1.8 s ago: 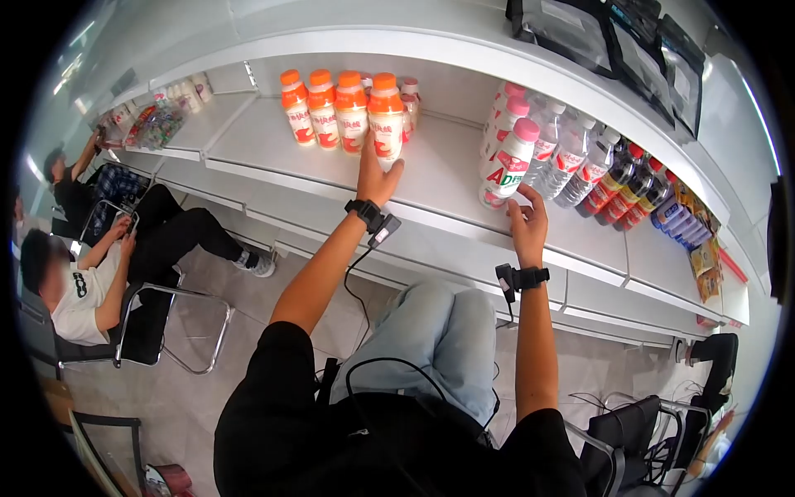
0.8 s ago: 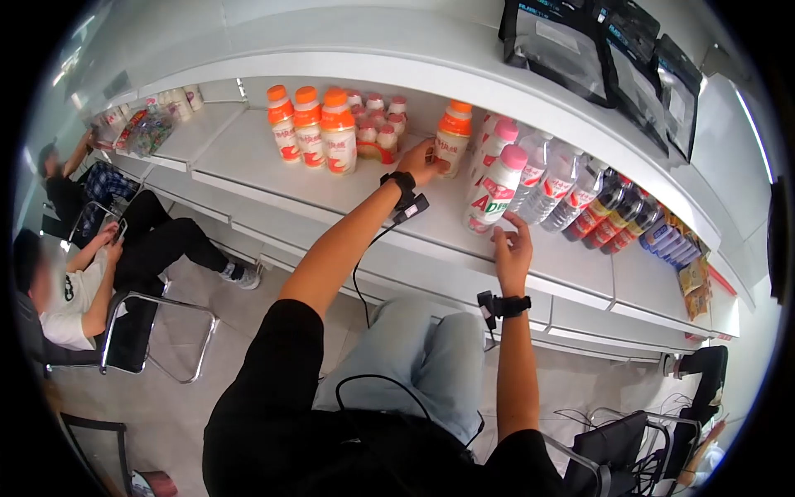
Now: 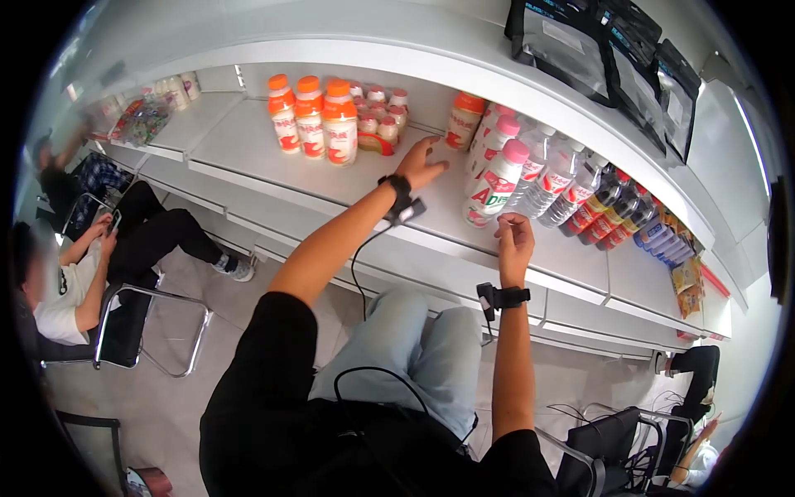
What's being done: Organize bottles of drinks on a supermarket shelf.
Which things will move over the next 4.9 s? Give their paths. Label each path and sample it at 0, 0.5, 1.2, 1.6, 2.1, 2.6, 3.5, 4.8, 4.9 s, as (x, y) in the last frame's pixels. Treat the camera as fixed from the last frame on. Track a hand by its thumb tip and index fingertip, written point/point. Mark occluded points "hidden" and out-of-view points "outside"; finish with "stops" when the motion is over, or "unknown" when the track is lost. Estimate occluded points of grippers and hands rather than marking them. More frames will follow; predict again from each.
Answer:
orange-capped drink bottle: (340, 124) (340, 123) (369, 136) (444, 136) (456, 129) (452, 117) stops
orange-capped drink bottle: (311, 119) (311, 119) (311, 119) (311, 119) (311, 119) (311, 119) (407, 142) (458, 142) (458, 142)
left hand: (446, 165)/(438, 138) (346, 158)/(327, 135) (363, 173)/(354, 146) (430, 162)/(424, 146) (437, 160)/(431, 143) (304, 160)/(287, 137) (394, 179)/(388, 151) (299, 131)/(280, 119) (305, 132)/(284, 119)
right hand: (503, 221)/(503, 217) (502, 223)/(500, 220) (378, 189)/(385, 167) (416, 186)/(446, 161) (424, 181)/(442, 162) (329, 175)/(333, 148) (406, 196)/(426, 160) (434, 206)/(426, 202) (433, 206)/(425, 203)

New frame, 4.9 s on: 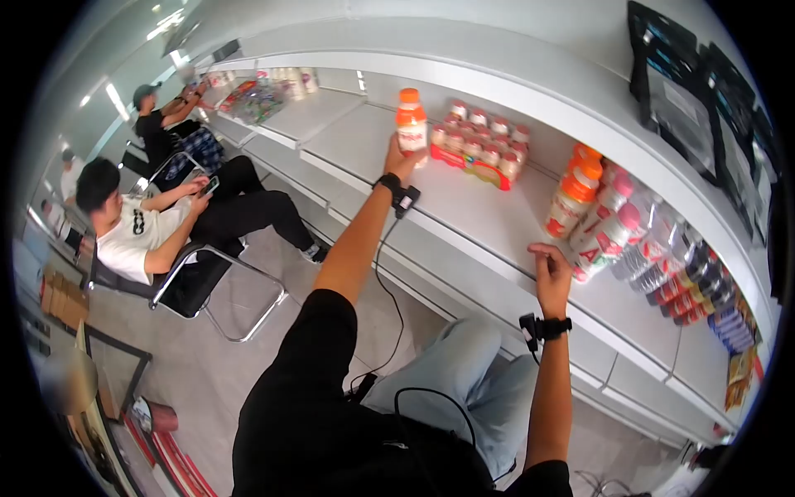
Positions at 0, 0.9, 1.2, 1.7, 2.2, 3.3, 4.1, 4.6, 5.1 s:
orange-capped drink bottle: (411, 125) (486, 191) (545, 214) (557, 213) (572, 226) stops
red multipack of small yogurt drinks: (479, 145) (479, 145) (479, 145) (479, 145) (479, 145) (488, 160) (515, 164) stops
left hand: (427, 151)/(407, 133) (484, 231)/(476, 196) (534, 258)/(523, 214) (535, 248)/(538, 219) (528, 222)/(524, 192) (450, 110)/(463, 120) (450, 165)/(453, 153) (416, 299)/(423, 289) (418, 339)/(421, 326)
right hand: (541, 252)/(534, 247) (541, 253)/(535, 248) (546, 252)/(547, 248) (546, 259)/(541, 267) (552, 254)/(542, 264) (526, 261)/(530, 272) (534, 263)/(535, 270) (510, 315)/(508, 320) (570, 373)/(565, 376)

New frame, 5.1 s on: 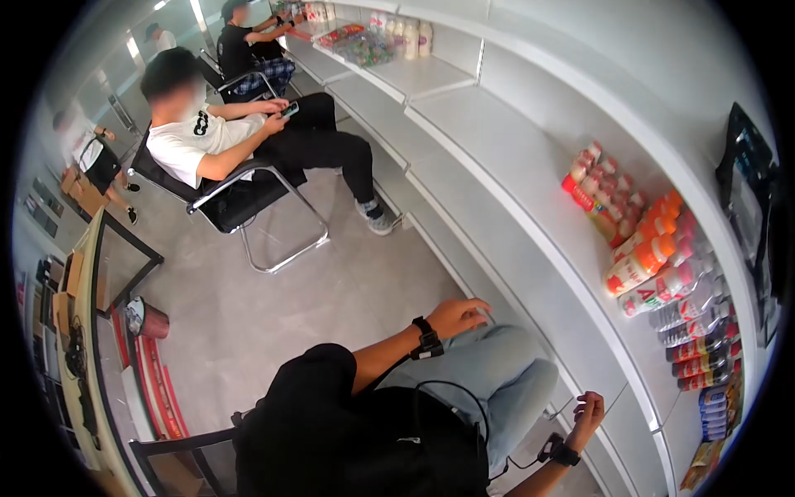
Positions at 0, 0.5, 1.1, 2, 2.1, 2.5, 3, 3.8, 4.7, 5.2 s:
left hand: (485, 320)/(489, 310) (481, 325)/(489, 314) (485, 334)/(494, 317) (476, 339)/(484, 325) (479, 341)/(487, 328) (482, 345)/(488, 333) (479, 340)/(484, 331) (483, 342)/(488, 333) (483, 345)/(492, 336) (485, 346)/(493, 339)
right hand: (593, 393)/(587, 395) (587, 426)/(582, 426) (590, 428)/(584, 428) (593, 425)/(587, 423) (593, 424)/(587, 424) (599, 429)/(593, 427) (597, 429)/(592, 426) (594, 431)/(588, 430) (597, 428)/(592, 427) (599, 424)/(595, 423)

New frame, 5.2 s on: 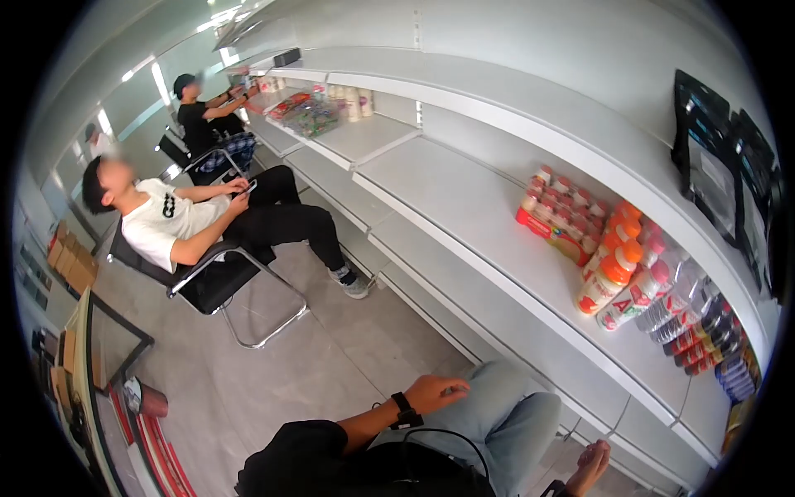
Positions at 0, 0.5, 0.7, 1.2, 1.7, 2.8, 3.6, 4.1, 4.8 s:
left hand: (462, 394)/(469, 386) (459, 395)/(466, 386) (457, 394)/(463, 387) (462, 397)/(467, 387) (459, 397)/(467, 387) (465, 404)/(472, 394) (463, 404)/(473, 395) (462, 404)/(468, 397) (463, 413)/(471, 402)
right hand: (604, 440)/(599, 440) (608, 443)/(602, 442) (607, 444)/(601, 443) (603, 445)/(596, 445) (602, 441)/(599, 438) (600, 441)/(596, 438) (601, 444)/(596, 441) (600, 433)/(594, 431) (637, 466)/(630, 462)

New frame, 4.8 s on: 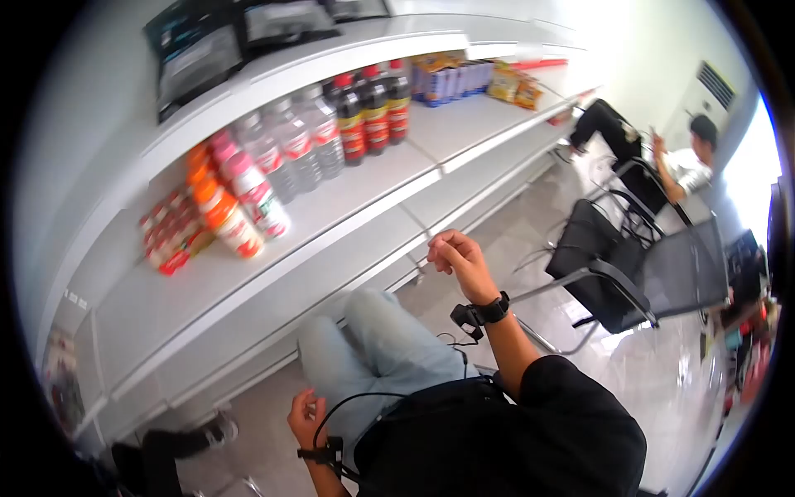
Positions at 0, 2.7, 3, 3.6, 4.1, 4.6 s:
left hand: (320, 399)/(310, 390) (274, 392)/(267, 386) (278, 408)/(269, 401) (297, 400)/(291, 394) stops
right hand: (441, 242)/(433, 247) (475, 282)/(469, 285) (466, 275)/(461, 279) (473, 273)/(467, 276) stops

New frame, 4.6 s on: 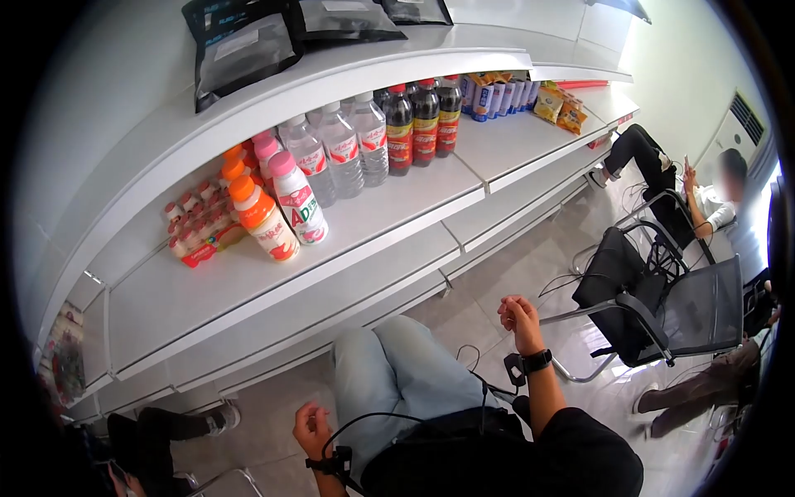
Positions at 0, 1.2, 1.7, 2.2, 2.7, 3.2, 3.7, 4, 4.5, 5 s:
left hand: (319, 410)/(312, 402) (319, 410)/(317, 403) (313, 418)/(327, 433) (317, 416)/(325, 415) (322, 411)/(316, 401) (330, 411)/(317, 401) (264, 272)/(227, 242) (280, 256)/(241, 228) (287, 255)/(259, 236) (283, 253)/(255, 236)
right hand: (511, 299)/(504, 302) (514, 299)/(507, 302) (513, 299)/(507, 302) (512, 300)/(505, 302) (511, 299)/(504, 301) (488, 311)/(482, 310) (344, 271)/(337, 245) (372, 246)/(366, 230) (350, 234)/(340, 217) (310, 234)/(309, 203)

